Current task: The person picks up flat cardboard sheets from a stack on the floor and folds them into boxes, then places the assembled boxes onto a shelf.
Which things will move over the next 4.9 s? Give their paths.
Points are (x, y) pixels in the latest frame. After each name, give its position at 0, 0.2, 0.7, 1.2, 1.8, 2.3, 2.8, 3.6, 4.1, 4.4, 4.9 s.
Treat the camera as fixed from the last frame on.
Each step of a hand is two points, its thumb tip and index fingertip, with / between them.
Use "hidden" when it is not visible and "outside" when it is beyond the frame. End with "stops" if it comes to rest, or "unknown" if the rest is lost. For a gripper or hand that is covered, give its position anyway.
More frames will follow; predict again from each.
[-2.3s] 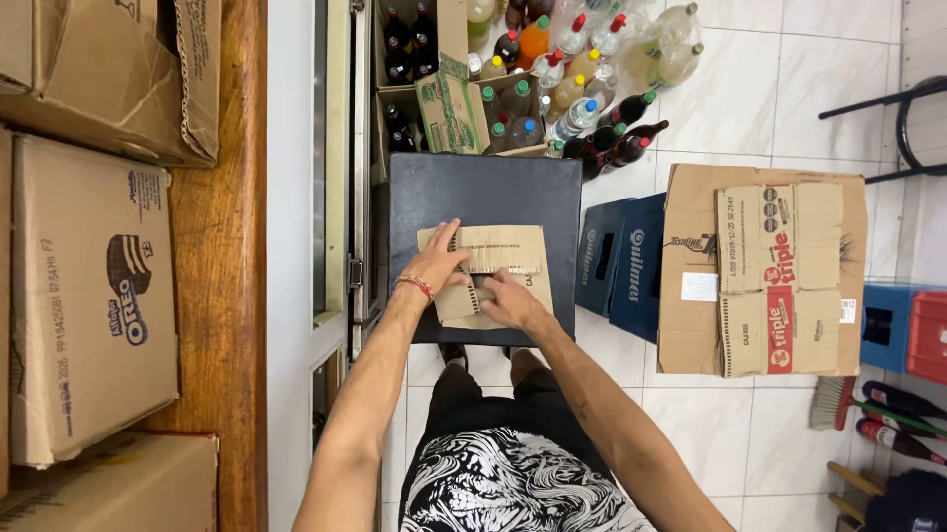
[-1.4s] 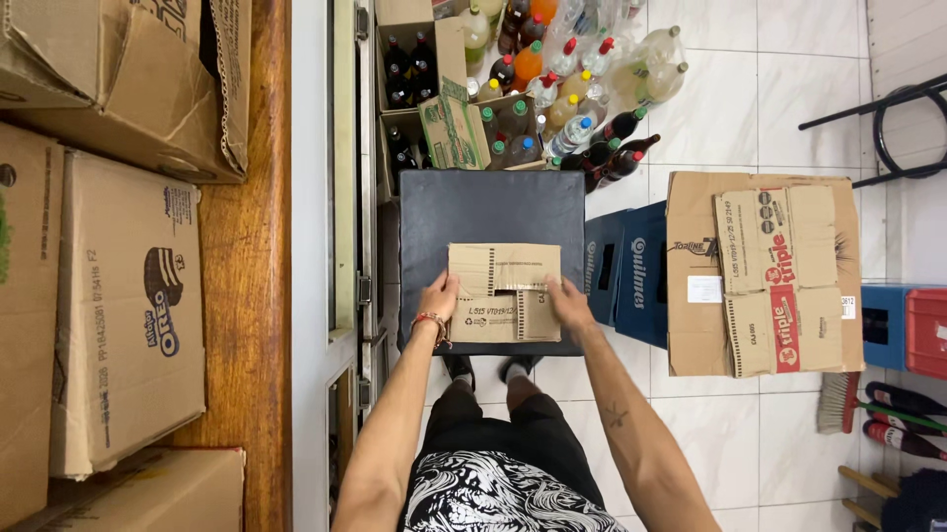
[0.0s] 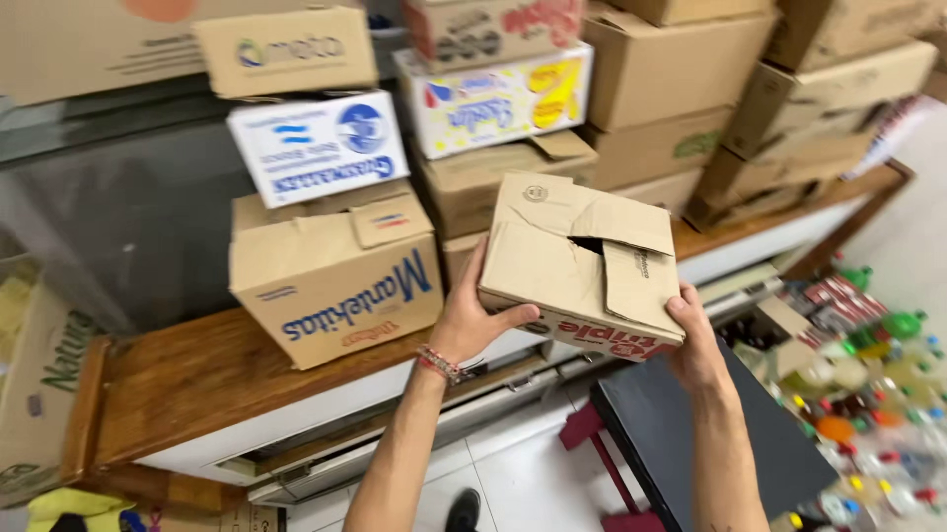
small brown Triple cardboard box with red print: (580, 266) (475, 218) outside outside outside hidden hidden hidden hidden hidden hidden
small brown Triple cardboard box with red print: outside outside outside outside outside outside outside outside outside (819, 496) (724, 401)
left hand: (544, 316)/(489, 230) (450, 277)/(385, 198) (401, 13)/outside outside (510, 33)/outside (691, 441)/(698, 432) outside outside outside (749, 453)/(734, 444) (688, 374)/(686, 370)
right hand: (671, 297)/(659, 276) (586, 262)/(578, 232) (561, 50)/outside outside (595, 90)/(622, 59) (681, 499)/(680, 497) outside outside outside outside outside

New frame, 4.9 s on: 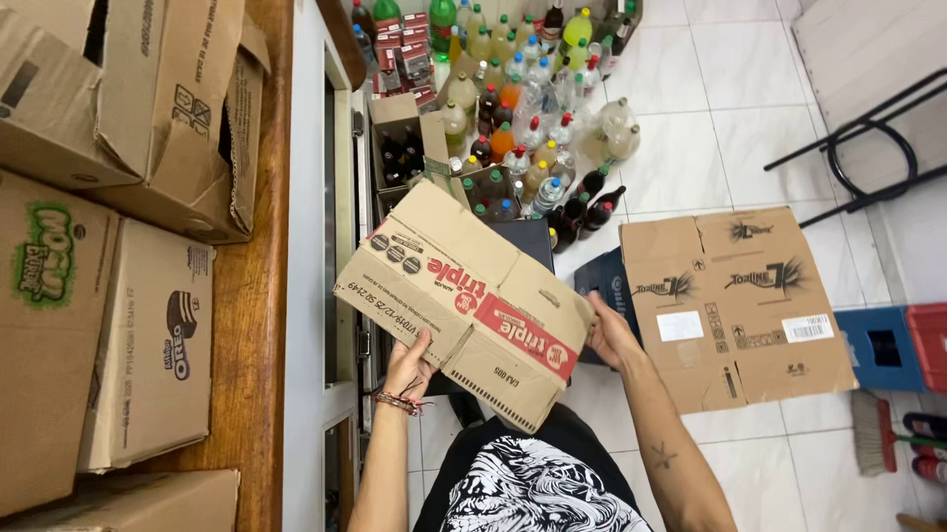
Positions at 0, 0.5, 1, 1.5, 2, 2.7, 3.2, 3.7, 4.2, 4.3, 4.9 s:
small brown Triple cardboard box with red print: (465, 303) (488, 291) (478, 299) (474, 303) (478, 306) (471, 308) (469, 305) (469, 305) (467, 305) (465, 304) (475, 305)
left hand: (428, 324)/(422, 313) (428, 283)/(413, 304) (440, 305)/(419, 295) (442, 303)/(432, 297) (425, 325)/(419, 298) (430, 344)/(423, 319) (434, 344)/(414, 312) (471, 305)/(458, 301) (468, 283)/(468, 262) (467, 280)/(459, 262) (494, 294)/(473, 275)
right hand: (590, 296)/(580, 299) (554, 298)/(557, 293) (549, 315)/(549, 311) (510, 337)/(509, 304) (529, 304)/(527, 284) (475, 356)/(444, 276) (470, 368)/(461, 301) (509, 303)/(527, 262) (488, 345)/(484, 299) (507, 344)/(492, 307) (488, 353)/(482, 318)

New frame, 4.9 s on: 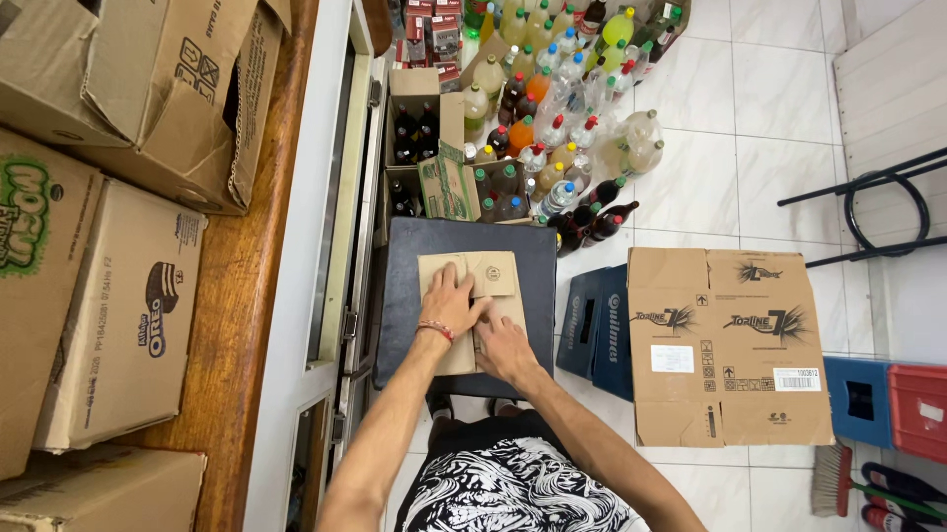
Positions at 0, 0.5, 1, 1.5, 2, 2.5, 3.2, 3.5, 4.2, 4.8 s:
small brown Triple cardboard box with red print: (471, 312) (473, 314) (479, 311) (484, 291) (485, 314) (478, 325) (464, 339) (462, 340) (468, 343) (470, 330)
left hand: (491, 301)/(472, 277) (462, 333)/(459, 308) (462, 314)/(476, 285) (420, 276)/(428, 278) (466, 359)/(429, 317) (435, 362)/(417, 329) (477, 334)/(455, 290) (470, 302)/(460, 301) (465, 357)/(475, 327) (461, 332)/(444, 313)
right hand: (476, 358)/(475, 321) (480, 357)/(468, 332) (489, 346)/(466, 315) (549, 271)/(531, 274) (519, 308)/(537, 315) (521, 306)/(510, 304) (489, 365)/(492, 316) (496, 373)/(490, 339) (478, 378)/(474, 332) (466, 375)/(479, 359)

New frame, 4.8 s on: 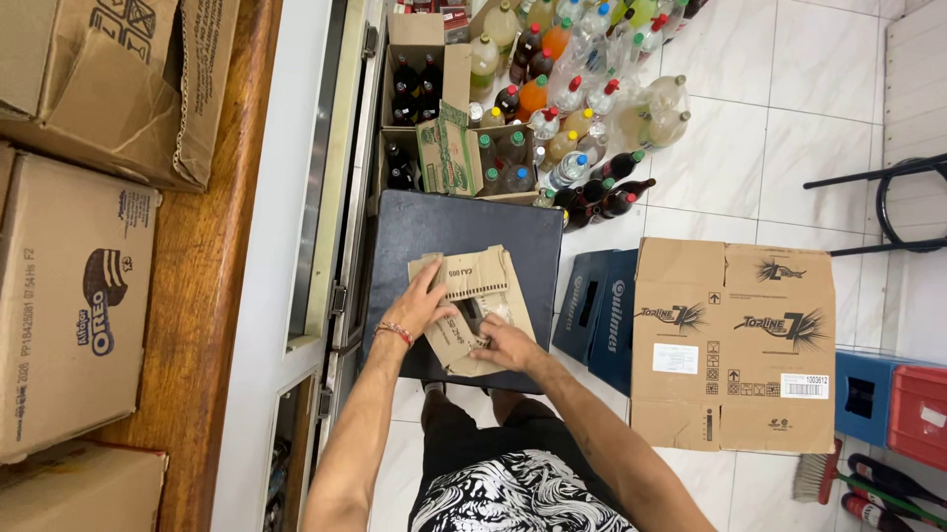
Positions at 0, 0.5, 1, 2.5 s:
small brown Triple cardboard box with red print: (472, 310) (464, 304) (477, 285) outside
left hand: (462, 312)/(445, 291) (428, 284)/(406, 258) (393, 292)/(426, 307) outside
right hand: (466, 356)/(480, 340) (503, 316)/(502, 295) (541, 280)/(546, 277) outside

